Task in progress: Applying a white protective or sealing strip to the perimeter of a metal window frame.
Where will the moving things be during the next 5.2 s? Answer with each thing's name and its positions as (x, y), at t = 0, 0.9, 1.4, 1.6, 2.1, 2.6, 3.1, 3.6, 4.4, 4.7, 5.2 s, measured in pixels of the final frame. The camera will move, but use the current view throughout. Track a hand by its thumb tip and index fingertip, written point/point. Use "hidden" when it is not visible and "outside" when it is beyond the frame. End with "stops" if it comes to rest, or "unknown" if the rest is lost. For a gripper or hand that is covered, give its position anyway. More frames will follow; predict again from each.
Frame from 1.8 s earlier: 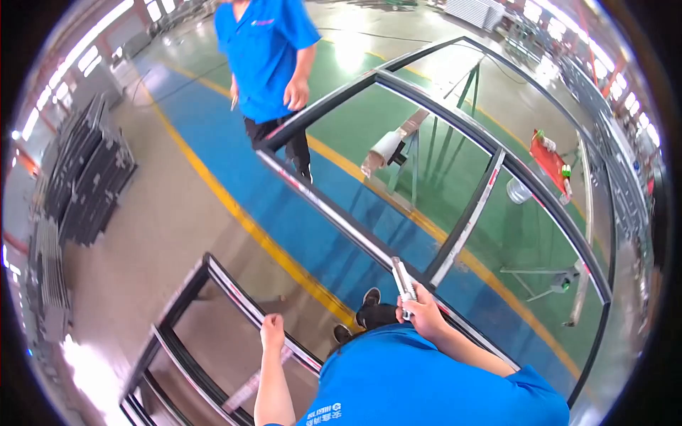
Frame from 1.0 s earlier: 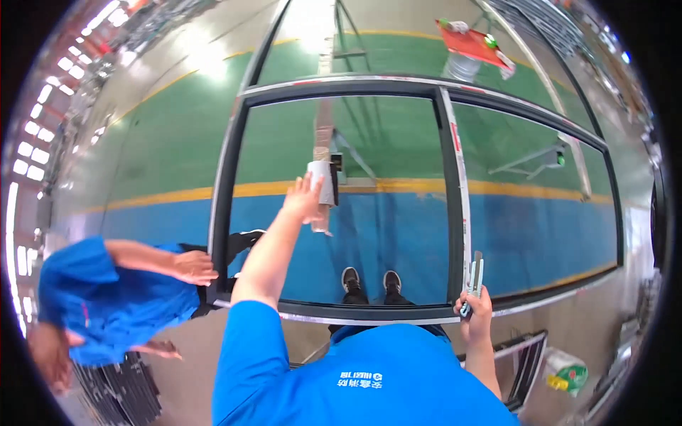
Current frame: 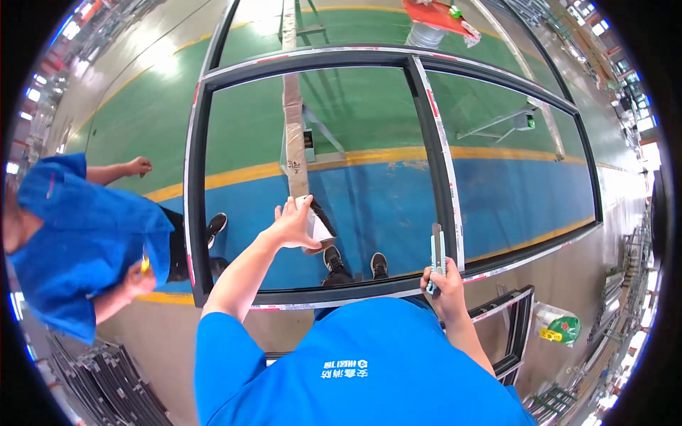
light blue utility knife: (437, 257) (441, 232) (408, 259) (388, 268) (332, 265) (279, 250) (253, 240) (244, 241) (228, 254) (210, 250) (203, 281)
roll of white protective film: (314, 223) (375, 267) (349, 302) (332, 313) (290, 310) (241, 291) (222, 283) (223, 285) (211, 279) (194, 265) (182, 286)
left hand: (315, 249)/(308, 194) (337, 284)/(308, 269) (314, 307)/(312, 306) (279, 305)/(292, 310) (253, 335)/(276, 321) (255, 315)/(251, 308) (234, 304)/(233, 297) (228, 302)/(229, 296) (203, 293)/(205, 286) (182, 278)/(185, 272) (174, 294)/(179, 287)
right hand: (433, 274)/(434, 260) (414, 263)/(427, 252) (385, 291)/(396, 276) (369, 300)/(379, 285) (322, 294)/(330, 280) (269, 275)/(277, 267) (244, 262)/(252, 256) (239, 264)/(245, 257) (228, 282)/(230, 272) (207, 272)/(209, 260) (195, 298)/(202, 288)

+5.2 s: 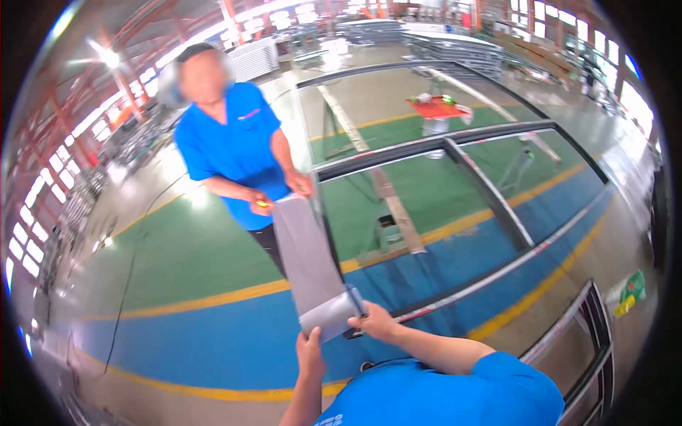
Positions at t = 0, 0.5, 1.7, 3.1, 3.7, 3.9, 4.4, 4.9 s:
light blue utility knife: (357, 302) (363, 307) (390, 321) (418, 323) (410, 335) stops
roll of white protective film: (330, 316) (333, 321) (356, 333) (384, 343) (380, 354) stops
strip of white protective film: (306, 250) (299, 226) (313, 212) (340, 237) (340, 261) stops
left hand: (317, 329)/(317, 327) (317, 330)/(319, 329) (338, 335)/(338, 340) (374, 352)/(370, 350) (363, 349)/(365, 357) stops
right hand: (349, 320)/(351, 315) (356, 327)/(358, 319) (380, 338)/(379, 332) (409, 342)/(411, 337) (401, 353)/(409, 349) (398, 350)/(406, 346) stops

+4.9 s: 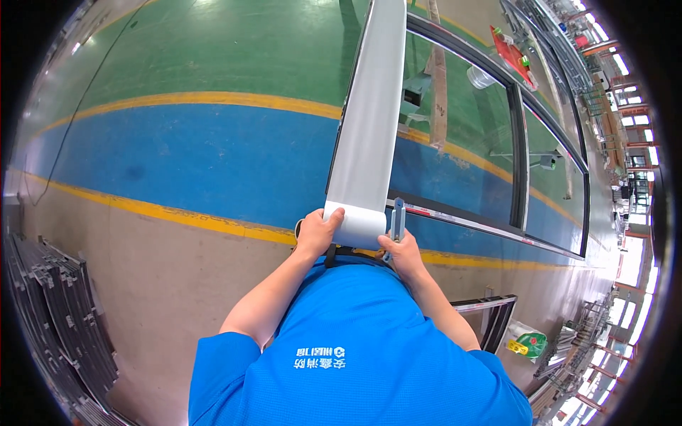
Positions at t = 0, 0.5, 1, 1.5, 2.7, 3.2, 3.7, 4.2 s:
light blue utility knife: (397, 224) (390, 206) (401, 184) (379, 187) (404, 206) (374, 181) (338, 179) (345, 93)
roll of white protective film: (355, 225) (353, 214) (350, 226) (352, 219) (354, 220) (350, 219) (300, 233) (266, 189)
strip of white protective film: (374, 96) (375, 83) (376, 66) stops
left hand: (341, 209)/(336, 218) (336, 182)/(328, 201) (332, 190)/(322, 211) (328, 199)/(330, 211) (330, 186)/(327, 217) (332, 198)/(330, 211) (280, 225)/(281, 236) (252, 184)/(249, 186)
right hand: (380, 237)/(381, 231) (381, 221)/(388, 219) (386, 192)/(383, 192) (385, 202)/(380, 188) (413, 214)/(412, 204) (377, 182)/(370, 186) (347, 189)/(345, 189) (346, 88)/(340, 92)

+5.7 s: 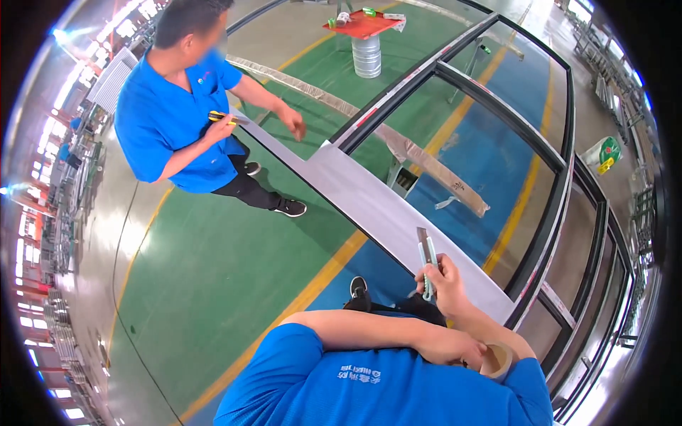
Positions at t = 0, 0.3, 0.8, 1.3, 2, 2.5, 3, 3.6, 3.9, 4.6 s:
light blue utility knife: (427, 260) (435, 233) (414, 185) (370, 153) (364, 147) (413, 192) (523, 288) (531, 325) (518, 324) (513, 318)
roll of white protective film: (492, 360) (483, 345) (460, 302) (393, 253) hidden hidden (500, 396) (509, 406) (511, 404) (515, 398)
strip of white protective film: (357, 197) (357, 197) (357, 197) (357, 197) (357, 197) (357, 197) (357, 197) (357, 197) (382, 264) (390, 265)
left hand: (463, 373)/(466, 373) (372, 225)/(373, 212) (338, 176)/(327, 152) (327, 163)/(322, 141) (289, 141)/(277, 129) (363, 217)/(363, 188) (454, 318)/(469, 291) (472, 340)/(484, 332) (493, 293)/(498, 283) (496, 296)/(491, 296)
right hand: (429, 265)/(427, 266) (436, 235)/(433, 238) (413, 185)/(410, 190) (370, 152)/(369, 156) (362, 150)/(367, 146) (427, 189)/(415, 181) (516, 294)/(520, 284) (528, 319)/(530, 320) (517, 320)/(516, 320) (510, 314)/(514, 317)

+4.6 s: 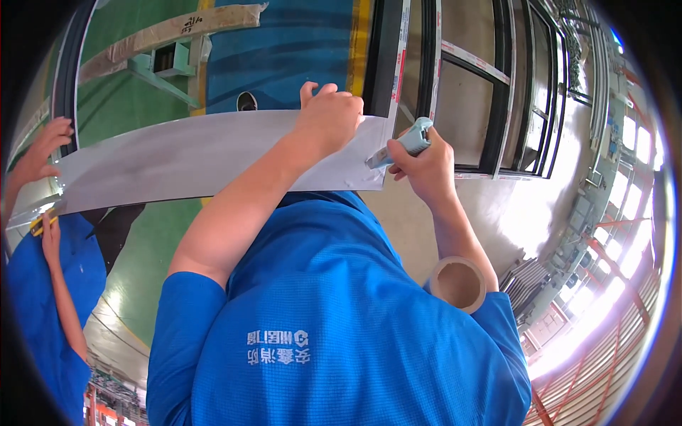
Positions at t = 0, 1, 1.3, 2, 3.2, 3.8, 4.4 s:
light blue utility knife: (401, 146) (444, 137) (449, 162) (459, 177) (458, 160) (522, 139) (541, 12)
roll of white protective film: (457, 284) (454, 288) (449, 297) (451, 306) (467, 284) (533, 235) (576, 110)
strip of white protective film: (213, 157) (189, 168) (180, 173) (174, 179) (183, 172) (160, 184) (160, 184)
left hand: (356, 115)/(350, 118) (339, 140)/(328, 138) (339, 148)/(327, 151) (310, 151)/(309, 152) (197, 182)/(178, 171) (343, 169)/(306, 140) (570, 74)/(555, 69)
right hand: (390, 143)/(403, 142) (435, 131)/(445, 126) (443, 153)/(452, 148) (449, 164)/(458, 157) (461, 159)/(467, 149) (525, 137)/(527, 132) (541, 11)/(540, 6)

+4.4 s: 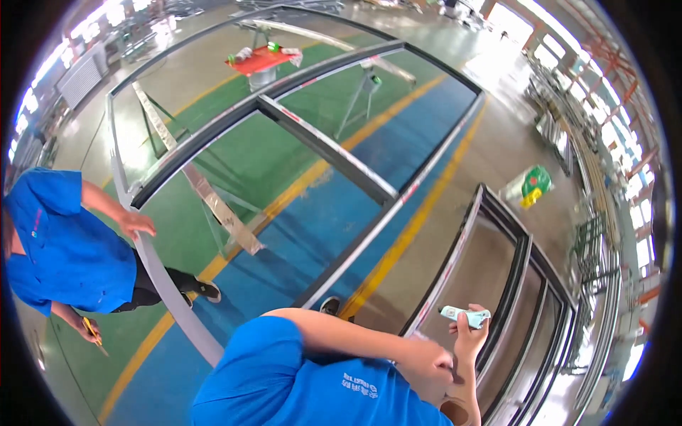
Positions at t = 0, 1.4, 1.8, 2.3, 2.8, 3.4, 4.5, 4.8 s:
light blue utility knife: (464, 315) (414, 156) (377, 189) (369, 197) (335, 225) (346, 237) (339, 229) (349, 225)
roll of white protective film: (453, 411) (341, 261) (371, 261) (399, 247) (382, 261) (361, 292) (355, 285) (354, 282)
left hand: (446, 378)/(435, 374) (358, 286)/(351, 272) (392, 284)/(391, 266) (418, 279)/(400, 286) (409, 263)/(392, 281) (377, 305)/(367, 301) (381, 291)/(369, 292) (378, 286)/(369, 295)
right hand: (461, 315)/(469, 308) (429, 163)/(405, 168) (390, 206)/(387, 197) (384, 217)/(386, 208) (350, 237)/(353, 231) (364, 253)/(347, 262) (357, 247)/(337, 255) (362, 244)/(357, 239)

